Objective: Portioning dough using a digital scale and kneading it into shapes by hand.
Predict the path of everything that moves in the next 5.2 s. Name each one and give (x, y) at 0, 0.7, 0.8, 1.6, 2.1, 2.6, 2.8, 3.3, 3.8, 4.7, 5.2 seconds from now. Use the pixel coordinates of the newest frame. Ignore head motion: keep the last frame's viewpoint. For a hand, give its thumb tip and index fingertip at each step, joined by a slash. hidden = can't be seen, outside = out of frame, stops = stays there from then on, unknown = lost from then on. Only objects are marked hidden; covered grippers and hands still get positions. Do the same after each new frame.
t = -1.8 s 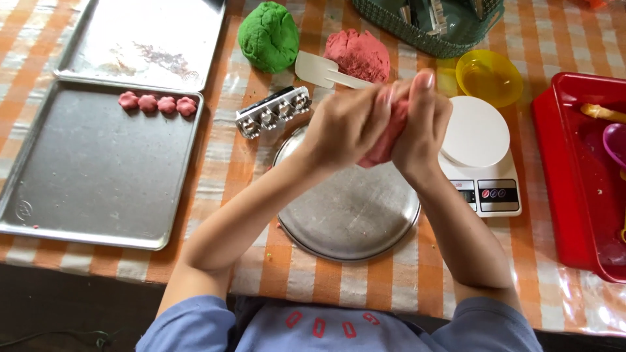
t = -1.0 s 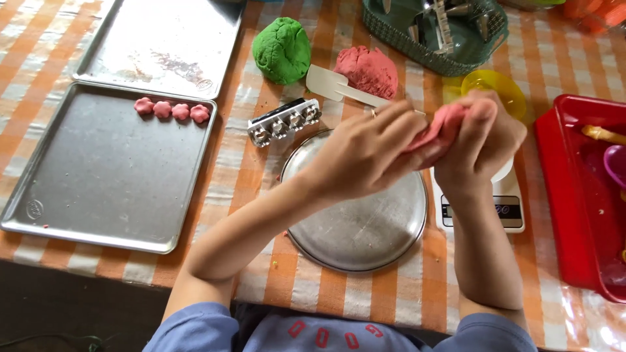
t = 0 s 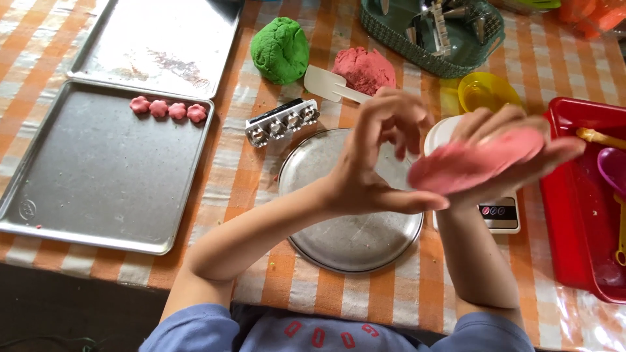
smooth lump of pink dough: (475, 161) (421, 135) (424, 132) (414, 145) (414, 117) (448, 161) (482, 130) (413, 143) (380, 180) (365, 202) (347, 195)
left hand: (438, 203)/(415, 131) (408, 128)/(400, 118) (408, 127)/(407, 108) (415, 140)/(384, 135) (409, 119)/(387, 110) (429, 209)/(437, 150) (434, 164)/(431, 150) (429, 166)/(414, 110) (377, 160)/(357, 167) (400, 163)/(389, 140) (322, 134)/(331, 118)
right hand: (561, 168)/(484, 180) (431, 122)/(434, 138) (433, 118)/(438, 137) (390, 167)/(401, 149) (429, 121)/(441, 90) (559, 151)/(520, 146) (613, 116)/(557, 151) (439, 147)/(433, 140) (384, 148)/(381, 154) (459, 112)/(457, 116) (358, 158)/(345, 157)

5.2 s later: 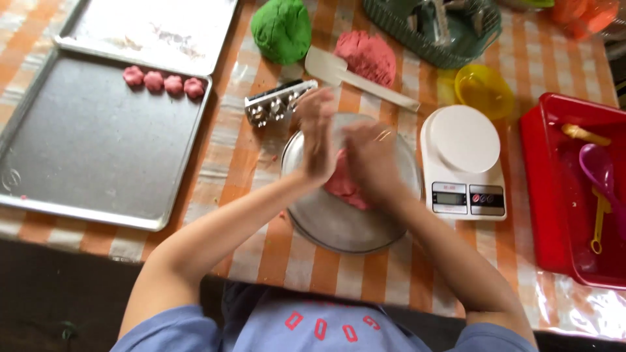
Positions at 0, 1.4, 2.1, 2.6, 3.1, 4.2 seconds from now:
smooth lump of pink dough: (348, 179) (354, 183) (352, 186) (345, 192) (352, 187) (357, 184)
left hand: (326, 117)/(335, 101) (353, 201)/(346, 188) (345, 202)/(349, 190) (344, 211)/(333, 205) (337, 220)/(342, 203) (340, 216)/(343, 199)
right hand: (361, 143)/(348, 141) (317, 138)/(321, 105) (353, 125)/(348, 108) (318, 150)/(321, 126) (302, 155)/(295, 126) (393, 104)/(394, 137)

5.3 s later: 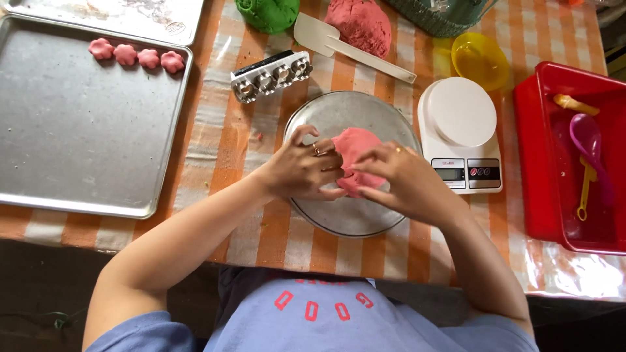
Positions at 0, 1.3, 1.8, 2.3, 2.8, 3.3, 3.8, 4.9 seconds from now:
smooth lump of pink dough: (358, 161) (355, 161) (357, 159) (357, 154) (359, 156) (350, 170) (348, 185) (351, 162)
left hand: (348, 187)/(339, 174) (336, 175)/(328, 170) (335, 166)/(328, 164) (334, 159)/(324, 165) (339, 162)/(335, 157) (341, 181)/(342, 134) (353, 179)/(353, 154) (343, 193)/(342, 170)
right hand: (353, 190)/(352, 176) (351, 195)/(347, 175) (366, 169)/(377, 139) (364, 165)/(370, 137) (360, 166)/(381, 142) (373, 164)/(401, 131) (358, 199)/(357, 189) (381, 179)/(362, 170)

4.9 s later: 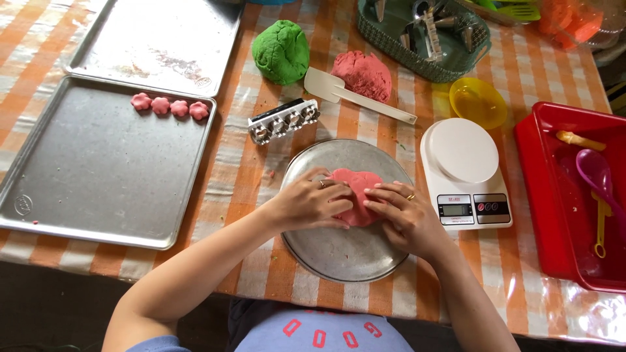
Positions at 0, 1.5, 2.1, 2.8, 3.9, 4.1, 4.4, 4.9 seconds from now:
left hand: (349, 226)/(347, 204) (349, 235)/(333, 227) (349, 245)/(345, 235) (349, 244)/(357, 235) (344, 232)/(334, 224) (338, 249)/(347, 228) (329, 274)/(358, 247) (333, 272)/(355, 241)
right hand: (385, 213)/(365, 204) (348, 192)/(343, 185) (324, 165)/(312, 139) (361, 141)/(341, 128) (341, 173)/(345, 185) (338, 167)/(329, 180) (303, 186)/(297, 178) (350, 128)/(336, 114)

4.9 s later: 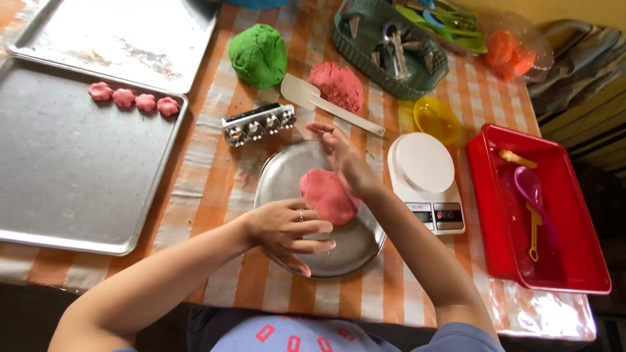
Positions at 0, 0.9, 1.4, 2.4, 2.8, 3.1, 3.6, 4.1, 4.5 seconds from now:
left hand: (310, 275)/(332, 244) (326, 238)/(323, 215) (330, 226)/(316, 209) (330, 225)/(323, 207) (332, 224)/(323, 207) (324, 216)/(314, 209) (320, 232)/(301, 226) (323, 232)/(303, 228) (321, 240)/(302, 235)
right hand: (327, 135)/(313, 120) (286, 139)/(283, 133) (281, 146)/(286, 130) (307, 152)/(317, 122) (342, 155)/(337, 147) (309, 180)/(301, 167) (292, 202)/(280, 182) (309, 186)/(299, 186) (266, 175)/(265, 166)

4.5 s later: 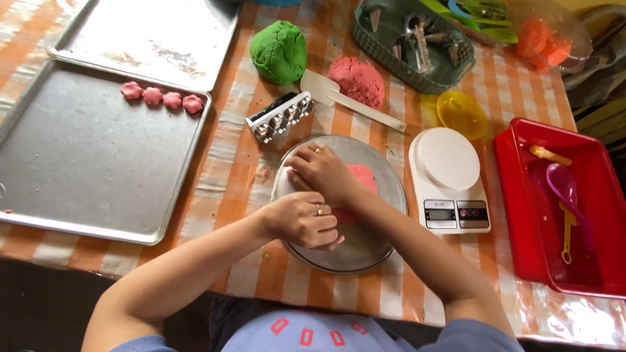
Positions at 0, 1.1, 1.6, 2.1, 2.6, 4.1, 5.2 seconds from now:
smooth lump of pink dough: (350, 191) (350, 194) (349, 194) (349, 193) (357, 192) (340, 171) (343, 168)
left hand: (342, 237)/(323, 232) (342, 231)/(322, 227) (343, 232)/(323, 227) (343, 231)/(324, 227) (342, 232)/(323, 227) (338, 197)/(327, 195) (337, 195)/(340, 188)
right hand: (288, 172)/(287, 164) (305, 149)/(310, 147) (304, 142)/(319, 132) (311, 126)/(320, 134) (342, 148)/(343, 144) (344, 215)/(333, 178) (345, 192)/(344, 182)

